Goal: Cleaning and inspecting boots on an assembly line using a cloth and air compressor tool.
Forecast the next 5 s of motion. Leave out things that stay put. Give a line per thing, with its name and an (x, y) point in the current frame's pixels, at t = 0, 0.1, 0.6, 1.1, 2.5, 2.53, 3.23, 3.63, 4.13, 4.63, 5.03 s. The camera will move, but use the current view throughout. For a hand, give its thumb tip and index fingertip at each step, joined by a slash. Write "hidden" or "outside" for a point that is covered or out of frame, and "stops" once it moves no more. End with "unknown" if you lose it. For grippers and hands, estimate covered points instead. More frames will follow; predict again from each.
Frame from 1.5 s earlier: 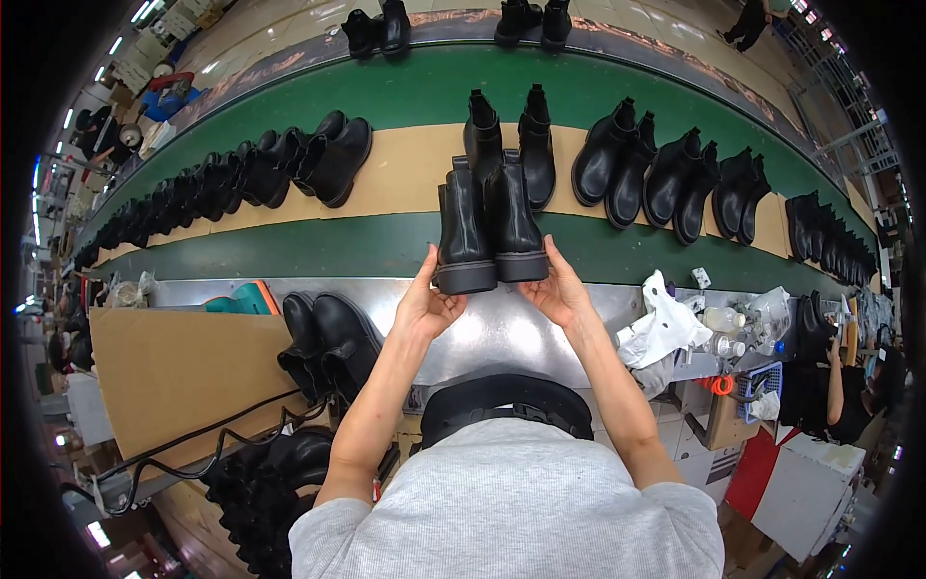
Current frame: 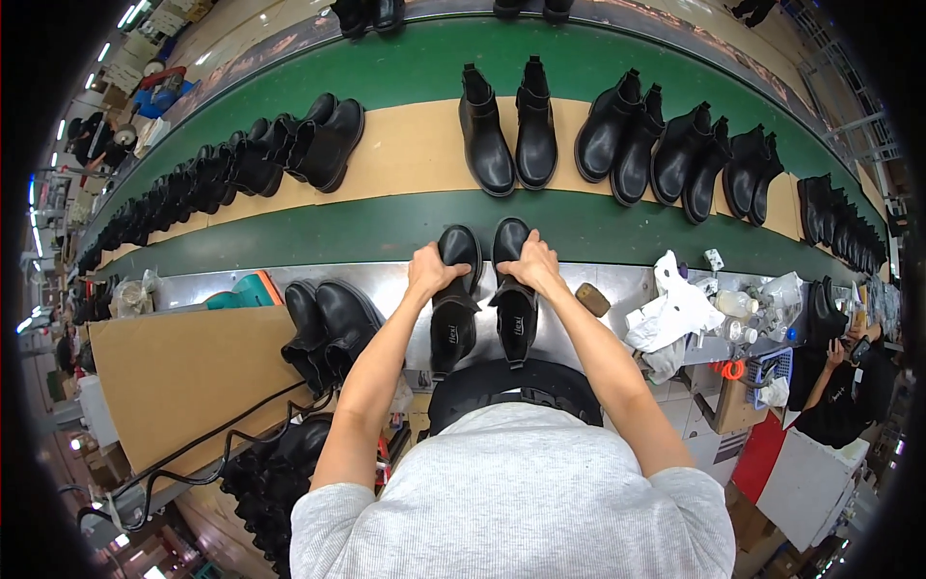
black ankle boot: (454, 297) (446, 295) (437, 306) (482, 291) (500, 249) (500, 248) (478, 243) (474, 242) (351, 118) (345, 131) (345, 131)
black ankle boot: (514, 289) (515, 290) (572, 294) (529, 296) (553, 210) (555, 210) (526, 204) (527, 201) (394, 133) (380, 137) (380, 137)
spray gun with white cup: hidden hidden hidden hidden (706, 322) (700, 319) (678, 288) (684, 262) (780, 319) (788, 297) (760, 307)
left hand: (468, 272)/(437, 255) (452, 266)/(427, 253) (447, 240)/(454, 224) (491, 265)/(465, 250) (526, 206)/(511, 193) (528, 204)/(513, 194) (492, 198)/(467, 168) (492, 197)/(489, 179) (352, 153)/(356, 140) (452, 92)/(425, 93) (449, 118)/(437, 109)
right hand: (499, 270)/(544, 232) (507, 269)/(530, 236) (564, 243)/(534, 225) (526, 278)/(560, 258) (688, 394)/(683, 374) (680, 392)/(678, 368) (650, 369)/(657, 332) (659, 342)/(665, 303) (753, 354)/(751, 341) (768, 315)/(767, 314) (746, 319)/(743, 320)

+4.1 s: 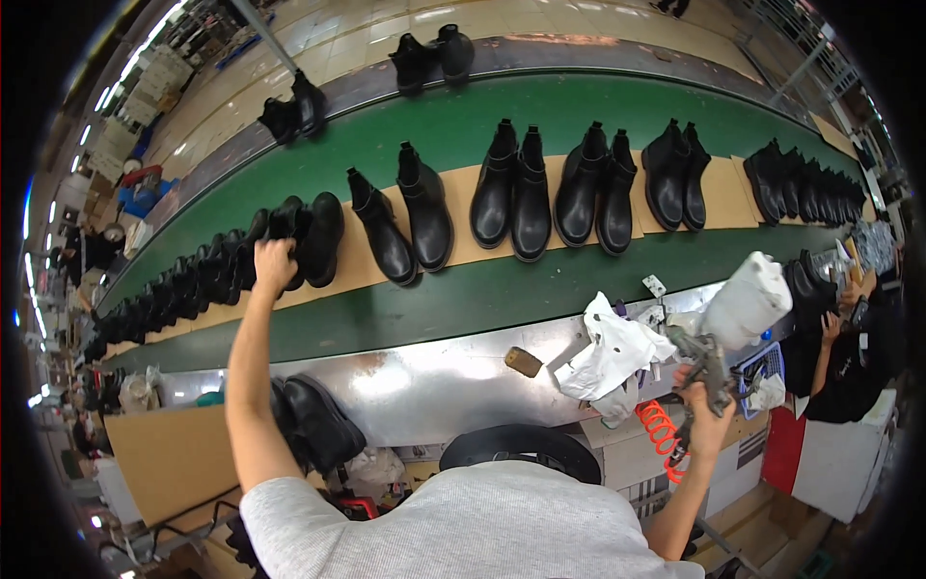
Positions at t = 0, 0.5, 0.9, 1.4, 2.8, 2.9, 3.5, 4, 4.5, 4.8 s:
black ankle boot: (382, 229) (385, 235) (388, 235) (374, 242) (483, 346) (491, 340) (464, 359) (513, 356) (508, 344) (461, 290)
black ankle boot: (425, 210) (419, 209) (421, 209) (401, 223) (468, 372) (462, 377) (419, 345) (414, 367) (428, 368) (411, 307)
spray gun with white cup: (723, 333) (755, 291) (732, 308) (736, 296) stops
left hand: (288, 265)/(290, 253) (365, 188)/(345, 193) (367, 213)/(357, 206) (370, 198)/(362, 197) (356, 360)/(414, 367) (367, 354)/(420, 362) (415, 354)/(446, 344) (429, 370)/(447, 355) (393, 369)/(389, 321) (379, 327)/(413, 320)
right hand: (693, 382)/(692, 368) (733, 319)/(733, 318) (717, 328)/(715, 328) (647, 371)/(661, 358) (497, 353)/(473, 364) (505, 351)/(480, 360) (499, 350)/(497, 335) (529, 323)/(489, 334) (514, 312)/(523, 324) (495, 303)/(475, 306)

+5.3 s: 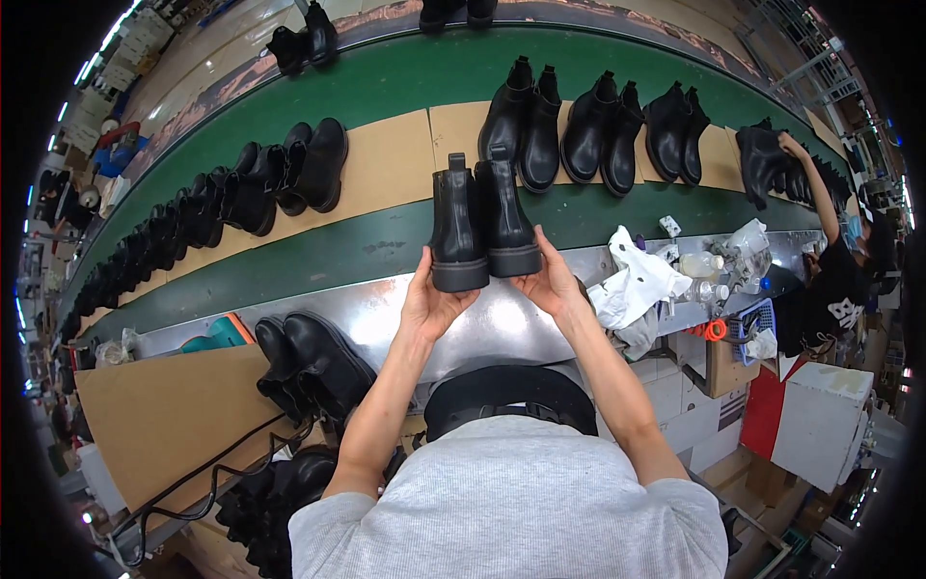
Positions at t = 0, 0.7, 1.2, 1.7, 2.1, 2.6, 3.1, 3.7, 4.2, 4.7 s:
black ankle boot: (508, 217) (505, 302) (533, 297) (508, 284) (487, 298) (482, 221) (492, 180) (499, 242) (498, 296) (410, 165)
black ankle boot: (457, 229) (441, 307) (431, 309) (400, 319) (430, 298) (429, 229) (430, 198) (449, 255) (454, 307) (377, 179)
left hand: (425, 251)/(454, 250) (456, 280)/(416, 250) (415, 258)/(440, 238) (405, 267)/(394, 248) (414, 314)/(426, 315) (407, 249)/(435, 244) (400, 224)/(430, 229) (418, 277)/(448, 267) (444, 313)/(432, 318) (360, 180)/(366, 185)
right hand: (540, 230)/(516, 238) (485, 286)/(519, 253) (539, 260)/(509, 247) (498, 264)/(513, 242) (503, 287)/(502, 296) (521, 234)/(492, 238) (529, 200)/(504, 213) (531, 258)/(506, 260) (513, 284)/(517, 290) (426, 148)/(427, 172)

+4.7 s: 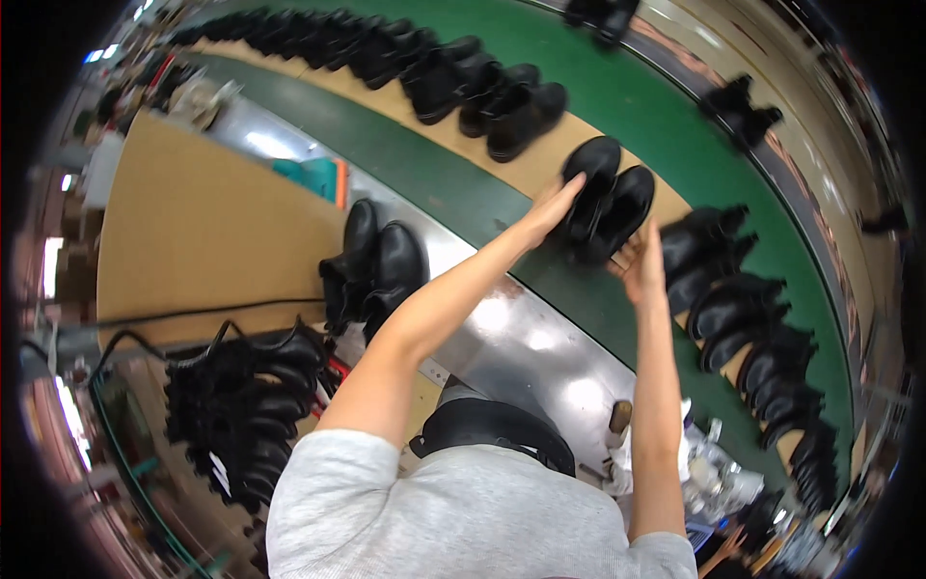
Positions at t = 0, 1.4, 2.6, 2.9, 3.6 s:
black ankle boot: (619, 214) (598, 165) stops
black ankle boot: (582, 191) (563, 144) stops
black ankle boot: (350, 266) (471, 311) (465, 305) (448, 306) (398, 311)
black ankle boot: (395, 275) (517, 331) (515, 327) (512, 318) (452, 302)
left hand: (576, 184)/(567, 185) (466, 296)/(475, 305) (446, 332)/(451, 302) (433, 316)/(436, 307) (296, 381)/(301, 364)
right hand: (647, 220)/(619, 227) (543, 324)/(553, 310) (547, 324)/(564, 306) (540, 309)/(534, 301) (496, 317)/(507, 301)

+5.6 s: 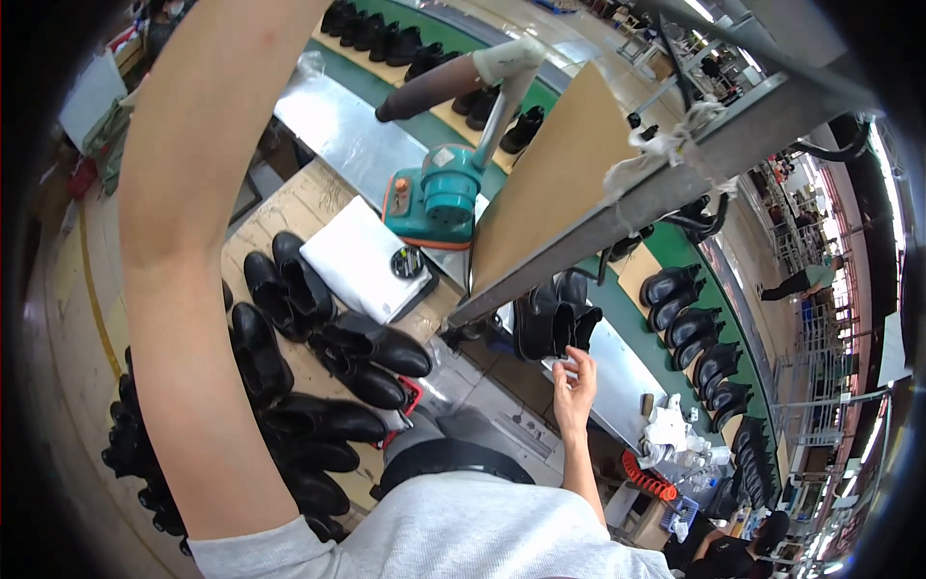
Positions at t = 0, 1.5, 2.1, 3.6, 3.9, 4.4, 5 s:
black corded rotary tool: hidden hidden hidden (459, 511) (489, 515) (519, 497) (528, 505)
right hand: (557, 367)/(567, 352) (514, 455)/(513, 442) (490, 466)/(496, 447) (477, 491)/(468, 497) (507, 506)/(503, 497) (547, 516)/(543, 495) (626, 490)/(611, 478)

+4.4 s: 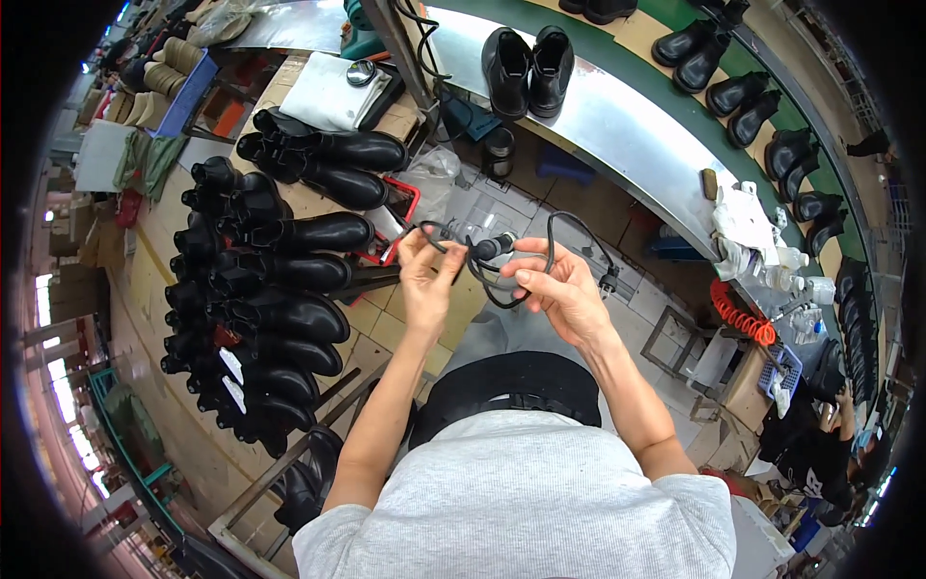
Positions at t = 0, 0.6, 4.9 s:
black corded rotary tool: (485, 250) (483, 250) (466, 105)
left hand: (455, 250)/(459, 251) (460, 220)/(453, 222) (474, 117)/(466, 93)
right hand: (525, 277)/(521, 247) (627, 201)/(600, 187) unknown

